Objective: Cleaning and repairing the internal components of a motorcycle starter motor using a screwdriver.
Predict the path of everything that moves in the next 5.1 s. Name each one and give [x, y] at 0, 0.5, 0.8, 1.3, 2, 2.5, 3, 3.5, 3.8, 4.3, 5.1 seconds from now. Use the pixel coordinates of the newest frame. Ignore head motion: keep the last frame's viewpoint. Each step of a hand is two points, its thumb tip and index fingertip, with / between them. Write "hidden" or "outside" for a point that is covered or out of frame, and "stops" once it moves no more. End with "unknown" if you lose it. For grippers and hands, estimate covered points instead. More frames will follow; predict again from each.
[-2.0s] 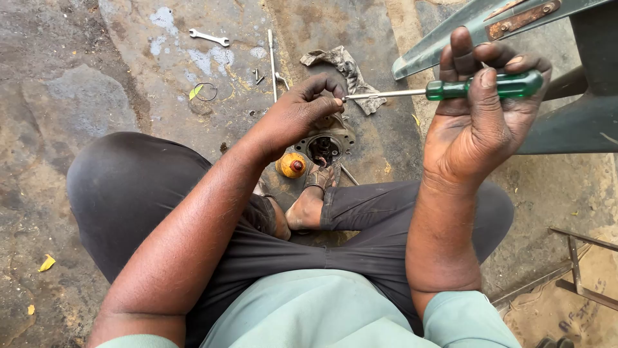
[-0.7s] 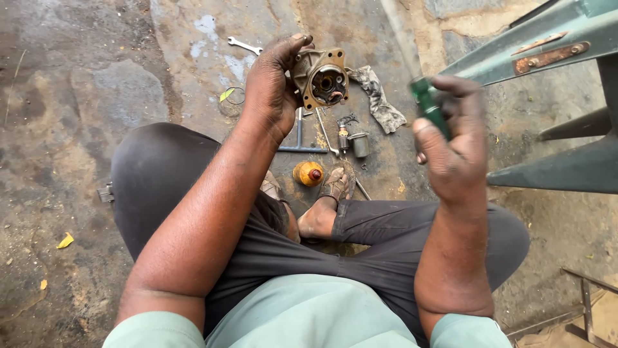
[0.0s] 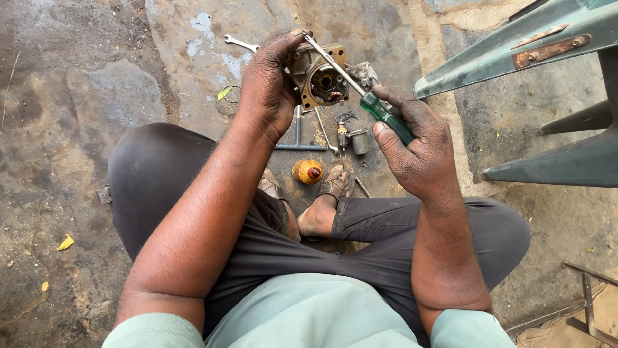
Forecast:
green-handled screwdriver: [364, 95] [368, 95] [364, 93] [365, 91] [359, 97] [360, 95] [360, 97] [357, 102] [355, 104] [353, 107] [353, 111]
metal starter motor housing: [321, 76] [320, 81] [321, 81] [321, 80] [287, 54] [293, 56] stops
small screw: [305, 35] [309, 39] [312, 34] [314, 33] [308, 55] [311, 54] [312, 56] hidden hidden hidden hidden
left hand: [293, 36]/[300, 35] [300, 39]/[304, 38] [305, 42]/[308, 35] [305, 45]/[309, 35] [262, 27]/[263, 17] [271, 31]/[271, 20] [274, 32]/[274, 20] [285, 45]/[286, 21] [286, 49]/[287, 23] [287, 49]/[289, 26] [286, 49]/[291, 28]
right hand: [377, 127]/[378, 92] [376, 119]/[377, 85] [367, 114]/[368, 84] [368, 112]/[368, 83] [368, 118]/[367, 93] [369, 118]/[367, 92] [369, 118]/[368, 93] [367, 122]/[365, 96] [364, 122]/[363, 96] [358, 121]/[362, 117] [348, 128]/[370, 106]

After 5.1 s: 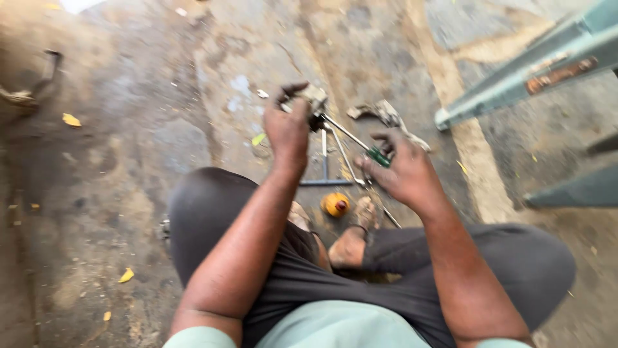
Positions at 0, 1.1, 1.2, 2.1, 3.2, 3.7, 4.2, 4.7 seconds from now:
right hand: [359, 161]/[378, 140] [367, 156]/[376, 155] [358, 165]/[375, 148] [355, 167]/[374, 147] [365, 155]/[376, 161] [360, 157]/[374, 153] [356, 164]/[372, 148] [355, 161]/[371, 148]

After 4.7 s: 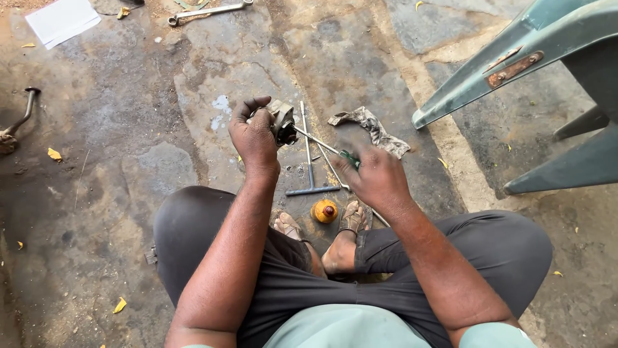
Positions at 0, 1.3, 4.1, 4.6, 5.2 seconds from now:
green-handled screwdriver: [333, 150] [334, 151] [325, 157] [312, 155] [311, 136]
metal starter motor housing: [280, 122] [282, 122] hidden hidden [251, 106]
right hand: [331, 162]/[347, 148] [334, 161]/[347, 151] [331, 155]/[320, 160] [316, 156]/[309, 149] [310, 145]/[309, 139]

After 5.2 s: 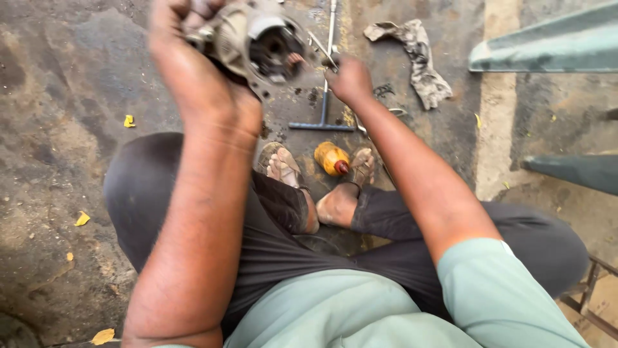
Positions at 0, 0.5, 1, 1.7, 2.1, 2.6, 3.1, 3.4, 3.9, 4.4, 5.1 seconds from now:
green-handled screwdriver: [331, 61] [292, 44] [293, 45] hidden hidden [370, 32] [437, 95] [434, 146] [434, 159] [424, 151] [427, 152]
metal starter motor housing: [259, 46] [296, 57] [298, 65] [287, 47] [284, 48] [314, 58] [376, 146] [374, 166] [370, 175] [366, 173] [368, 180]
small screw: hidden hidden hidden hidden hidden [351, 27] [397, 102] [402, 140] [394, 147] hidden hidden
left hand: outside/[197, 4] outside/[268, 14] outside/[282, 21] outside/[261, 3] outside/[259, 4] [289, 1]/[304, 4] [394, 105]/[392, 99] [398, 136]/[392, 135] [392, 144]/[391, 141] [387, 143]/[386, 142] [394, 150]/[395, 148]
right hand: [326, 74]/[327, 64] [298, 49]/[302, 41] [301, 53]/[306, 55] [307, 45]/[310, 53] [306, 50]/[310, 53] [353, 31]/[351, 26] [408, 105]/[402, 96] [409, 149]/[406, 141] [400, 161]/[404, 147] [398, 164]/[401, 151] [401, 160]/[401, 145]

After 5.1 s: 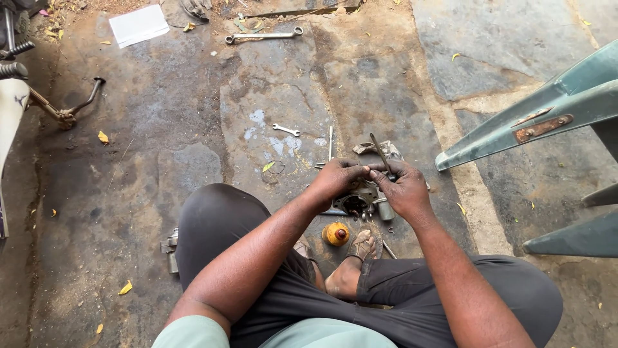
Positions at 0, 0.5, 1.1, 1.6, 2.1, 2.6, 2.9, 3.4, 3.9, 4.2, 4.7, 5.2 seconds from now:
green-handled screwdriver: [387, 167] [393, 167] [394, 169] [395, 172] [433, 151] [432, 149] [429, 151] [426, 151] [428, 151] [428, 149] [432, 146] [393, 157]
metal starter motor housing: [355, 198] [355, 197] [356, 198] [357, 201] [332, 159] [343, 171] [344, 173] [343, 175] [344, 178] [344, 179] [332, 160] [323, 149]
small screw: hidden [370, 172] [369, 172] [372, 177] [359, 159] [345, 139] [347, 142] [347, 145] [349, 149] [351, 147] [355, 140] [334, 152]
left hand: [366, 170]/[370, 174] [364, 170]/[366, 173] [368, 172]/[368, 173] [371, 175]/[370, 178] [332, 130]/[335, 130] [340, 138]/[344, 139] [341, 139]/[346, 139] [343, 142]/[346, 144] [347, 146]/[348, 150] [346, 145]/[349, 149] [317, 118]/[326, 137] [297, 114]/[308, 127]
right hand: [371, 174]/[370, 166] [372, 174]/[372, 168] [373, 175]/[373, 171] [378, 180]/[378, 172] [444, 164]/[447, 144] [473, 157]/[492, 149] [469, 155]/[485, 149] [466, 155]/[481, 149] [467, 150]/[479, 144] [468, 149]/[480, 143] [475, 146]/[486, 141] [420, 162]/[434, 154]

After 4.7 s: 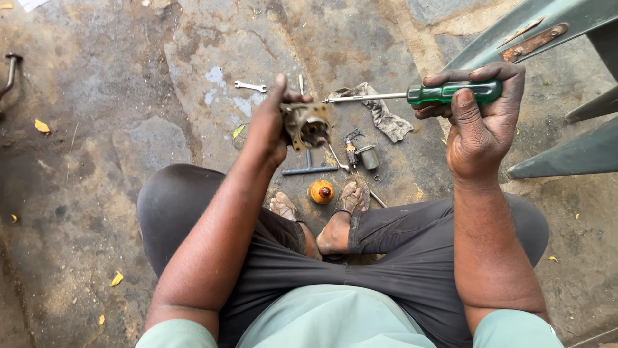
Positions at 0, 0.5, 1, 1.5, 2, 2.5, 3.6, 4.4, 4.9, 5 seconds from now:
green-handled screwdriver: [414, 96] [371, 115] [363, 119] [360, 120] [360, 121] [359, 122] [352, 127] [351, 131] stops
metal starter motor housing: [307, 125] [296, 113] [299, 113] [300, 114] [300, 114] [300, 115] [307, 121] [310, 125] stops
small screw: [326, 101] [303, 118] [301, 122] [301, 122] [300, 123] [302, 124] [304, 129] [307, 133] stops
left hand: [283, 78]/[297, 99] [259, 77]/[276, 90] [262, 78]/[278, 91] [264, 79]/[279, 92] [265, 79]/[279, 92] [266, 79]/[281, 92] [277, 86]/[292, 94] [283, 90]/[298, 99] stops
right hand: [462, 90]/[475, 81] [401, 117]/[417, 105] [389, 121]/[405, 109] [385, 123]/[397, 108] [383, 124]/[395, 109] [381, 125]/[392, 109] [359, 135]/[375, 95] [355, 140]/[368, 99] stops

